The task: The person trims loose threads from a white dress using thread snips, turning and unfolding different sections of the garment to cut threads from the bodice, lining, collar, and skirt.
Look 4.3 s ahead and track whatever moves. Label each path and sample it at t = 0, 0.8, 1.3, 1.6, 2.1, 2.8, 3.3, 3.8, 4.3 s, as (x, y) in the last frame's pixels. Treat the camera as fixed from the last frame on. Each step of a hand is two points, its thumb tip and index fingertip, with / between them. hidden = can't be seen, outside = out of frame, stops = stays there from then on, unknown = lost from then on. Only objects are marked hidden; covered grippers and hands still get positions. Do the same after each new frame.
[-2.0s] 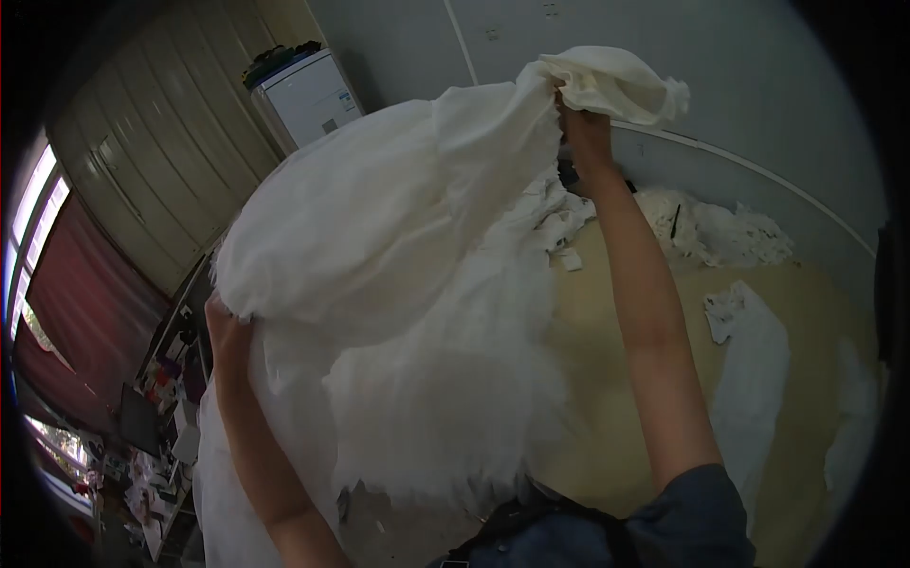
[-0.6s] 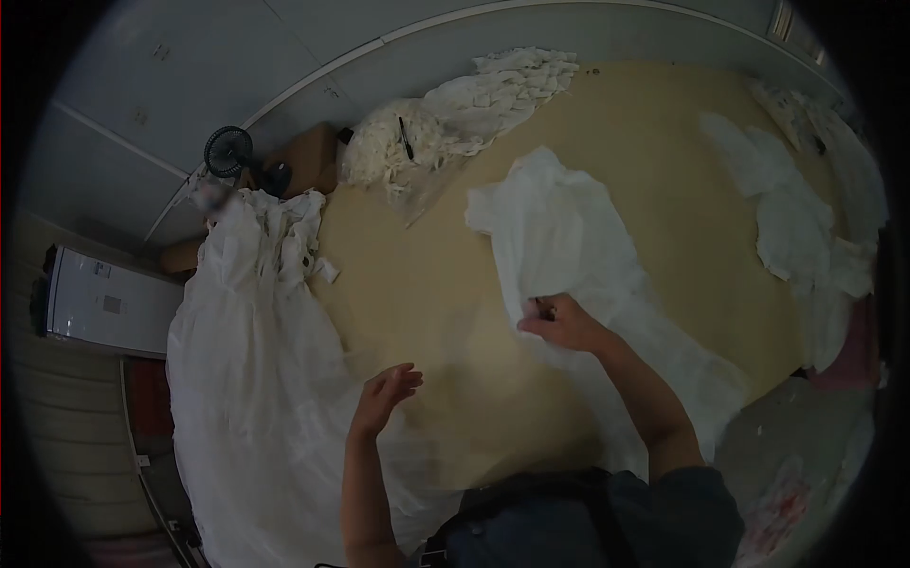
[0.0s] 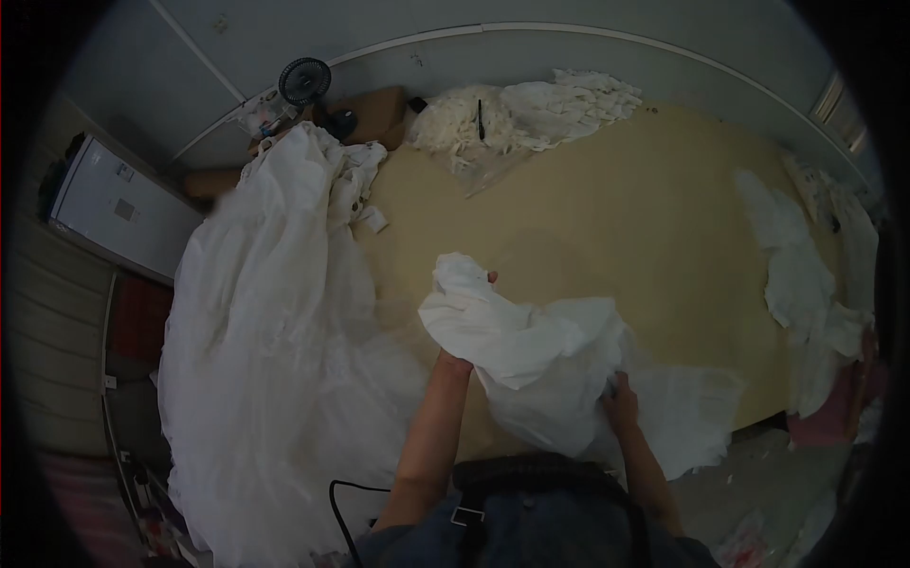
white sleeveless dress with ruffled bodice: (562, 355) (557, 269) (549, 274) (543, 277) (488, 291) (416, 337) (388, 353) (428, 329) (532, 310)
black thread snips: (613, 383) (591, 408) (579, 408) (580, 411) (562, 416) (556, 408) (563, 413) (577, 404) (576, 402)
left hand: (443, 292)/(469, 267) (491, 414)/(494, 413) (524, 431)/(524, 430) (528, 438)/(527, 424) (509, 401)/(519, 395) (510, 406)/(508, 388) (514, 415)/(507, 397) (519, 407)/(520, 398) (501, 394)/(511, 391)
right hand: (606, 390)/(617, 377) (580, 401)/(583, 396) (563, 415)/(575, 401) (560, 411)/(568, 407) (540, 423)/(545, 389) (541, 404)/(540, 393) (540, 412)/(543, 407) (548, 403)/(550, 405) (546, 403)/(546, 403)

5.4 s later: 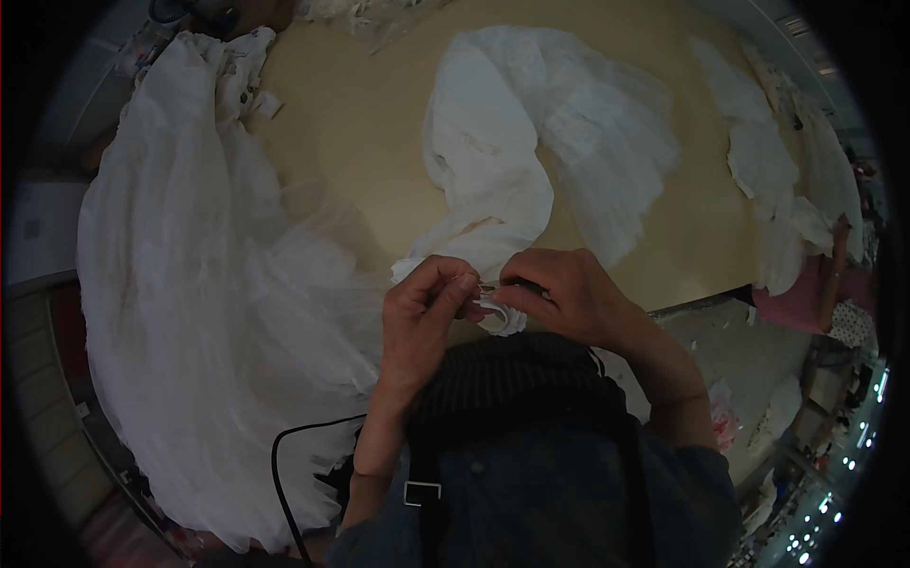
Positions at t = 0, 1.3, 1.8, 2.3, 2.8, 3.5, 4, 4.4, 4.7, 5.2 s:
black thread snips: (523, 287) (549, 261) (534, 259) (517, 258) (494, 261) (492, 260) (526, 243) (509, 255) (505, 250) (509, 259)
left hand: (467, 276)/(475, 277) (444, 259)/(464, 255) (446, 256)/(454, 251) (443, 246)/(453, 245) (450, 246)/(459, 246) (451, 256)/(457, 251) (445, 253)/(454, 252) (421, 233)/(434, 227) (437, 247)/(432, 229) (444, 252)/(433, 228)
right hand: (503, 296)/(519, 288) (518, 269)/(522, 264) unknown

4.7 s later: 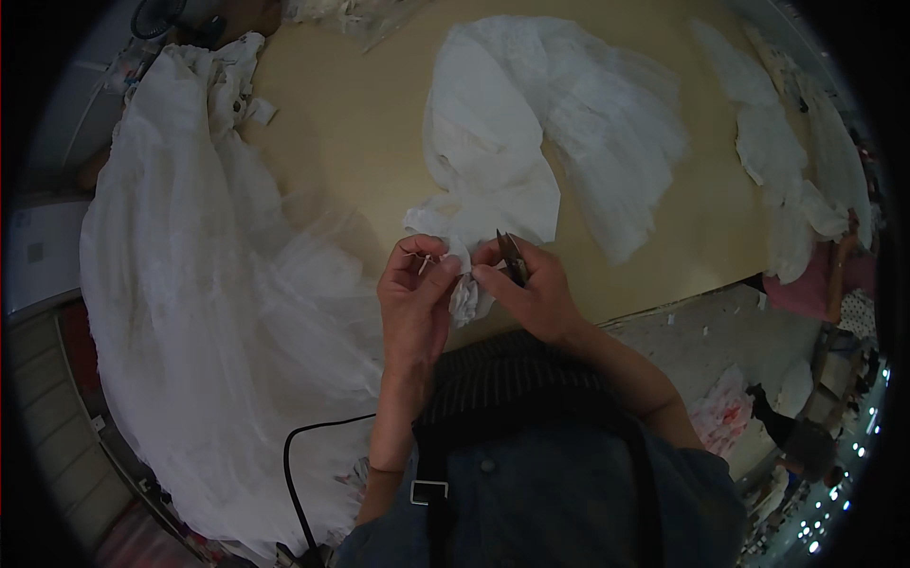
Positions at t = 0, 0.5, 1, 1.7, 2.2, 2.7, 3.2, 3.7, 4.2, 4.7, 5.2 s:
black thread snips: (512, 260) (516, 270) (514, 267) (509, 266) (532, 255) (525, 262) (503, 272) (558, 228) (551, 246) (512, 253) (520, 228)
right hand: (481, 271)/(485, 266) (499, 278)/(505, 264) (495, 282)/(507, 263) (491, 276)/(502, 262) (502, 271)/(505, 258) (484, 273)/(500, 266) (479, 274)/(494, 240) (531, 240)/(520, 247) (538, 258)/(547, 240) (508, 270)/(519, 250) (522, 244)/(519, 235)

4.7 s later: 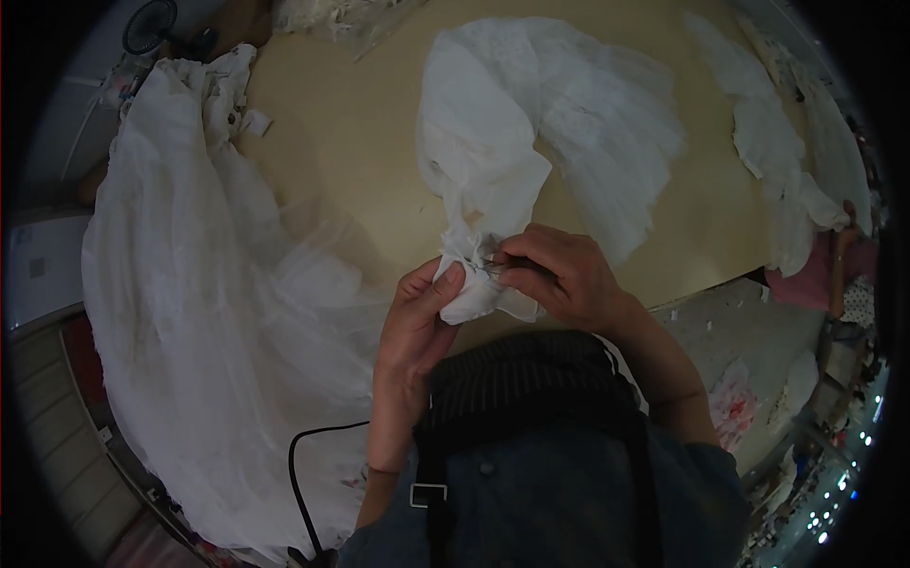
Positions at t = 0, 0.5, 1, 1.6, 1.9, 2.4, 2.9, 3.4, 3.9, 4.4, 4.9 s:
white sleeveless dress with ruffled bodice: (486, 102) (484, 101) (488, 99) (482, 100) (481, 100) (477, 100) (484, 98) (481, 104) (470, 128) (444, 182) (532, 299)
black thread snips: (505, 263) (513, 237) (546, 235) (529, 232) (515, 264) (500, 269) (550, 236) (460, 345) (436, 403) (454, 366) (584, 437)
left hand: (450, 267)/(480, 252) (445, 264)/(475, 248) (441, 255)/(430, 227) (462, 250)/(476, 259) (460, 250)/(473, 257) (459, 248)/(474, 255) (432, 245)/(433, 235) (426, 273)/(426, 256) (377, 267)/(390, 238) (345, 350)/(351, 303) (615, 457)/(627, 420)
right hand: (501, 280)/(512, 260) (515, 253)/(512, 244) (514, 247)/(515, 248) (511, 253)/(522, 227) (519, 283)/(534, 255) (504, 285)/(522, 262) (520, 244)/(532, 231) (460, 354)/(456, 339) (436, 405)/(436, 394) (423, 352)/(419, 333) (535, 423)/(541, 382)

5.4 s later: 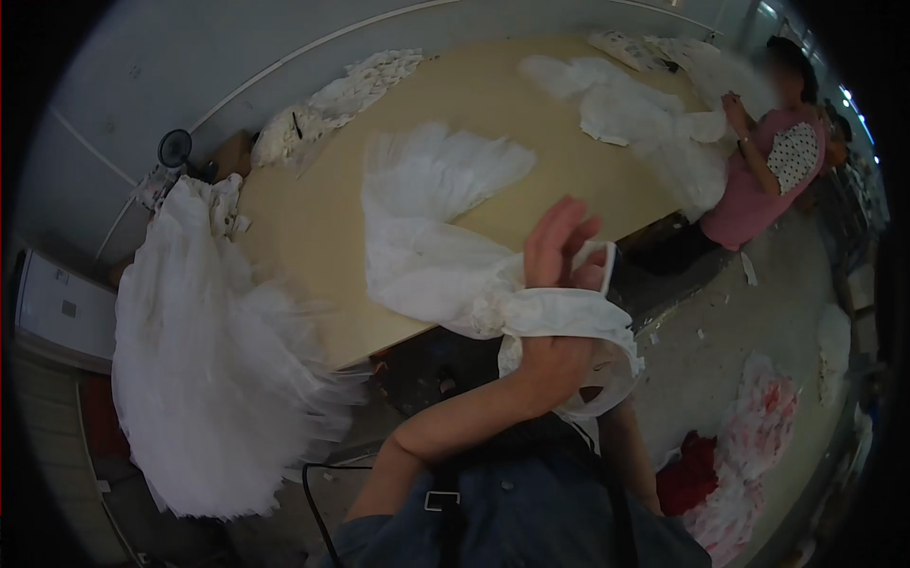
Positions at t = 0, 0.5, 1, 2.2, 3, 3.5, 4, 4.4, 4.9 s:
white sleeveless dress with ruffled bodice: (434, 263) (474, 279) (484, 297) (606, 263) (401, 191) (377, 215) (372, 207) (364, 197) (364, 197)
black thread snips: (485, 335) (622, 371) hidden (783, 66) (475, 223) (430, 252) (417, 212) (412, 204) (402, 189)
left hand: (593, 266)/(563, 201) (563, 217)/(529, 165) (621, 414)/(650, 349) (581, 323)/(583, 282) (276, 121)/(285, 123) (367, 286)/(355, 266) (355, 220)/(356, 216) (394, 193)/(393, 187) (383, 192)/(383, 193)
right hand: (592, 343)/(586, 320) (597, 369)/(593, 337) (756, 316)/(751, 304) (751, 46)/(722, 47) outside (431, 260)/(426, 242) (410, 212)/(411, 210) (408, 204)/(408, 202) (404, 183)/(400, 197)

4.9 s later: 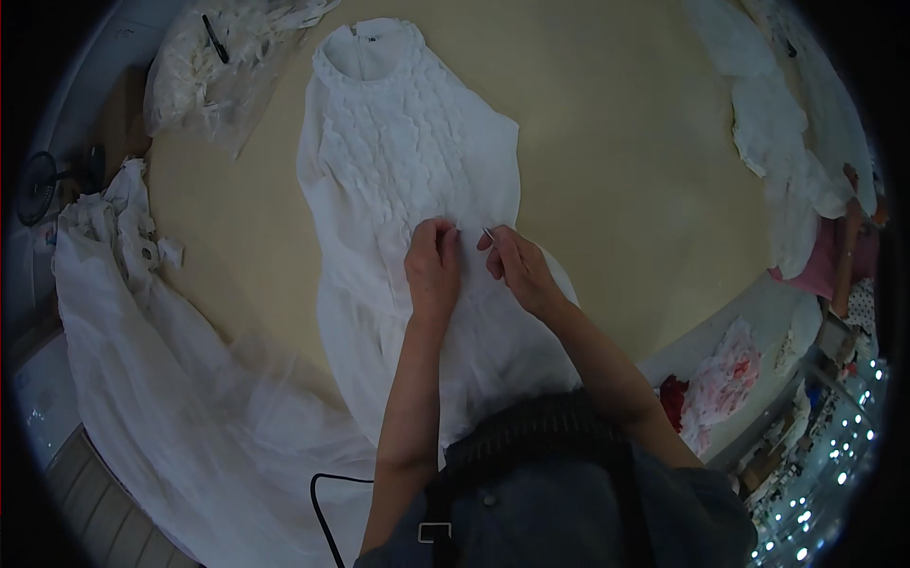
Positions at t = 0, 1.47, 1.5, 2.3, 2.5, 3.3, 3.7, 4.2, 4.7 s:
black thread snips: (492, 240) (487, 228) (488, 229) (487, 223) (475, 222) (489, 204) (491, 211) (472, 213) (472, 213)
left hand: (445, 230)/(444, 228) (462, 199)/(454, 187) (463, 198)/(454, 185) (447, 193)/(450, 195) (442, 194)/(447, 196) (445, 203)/(442, 194) (459, 190)/(460, 185) (451, 194)/(455, 194) (450, 193)/(456, 193)
right hand: (499, 233)/(486, 251) (494, 214)/(480, 237) (494, 215)/(480, 236) (494, 208)/(479, 230) (481, 206)/(471, 231) (496, 195)/(482, 216) (499, 198)/(482, 216) (475, 196)/(469, 223) (474, 195)/(465, 217)

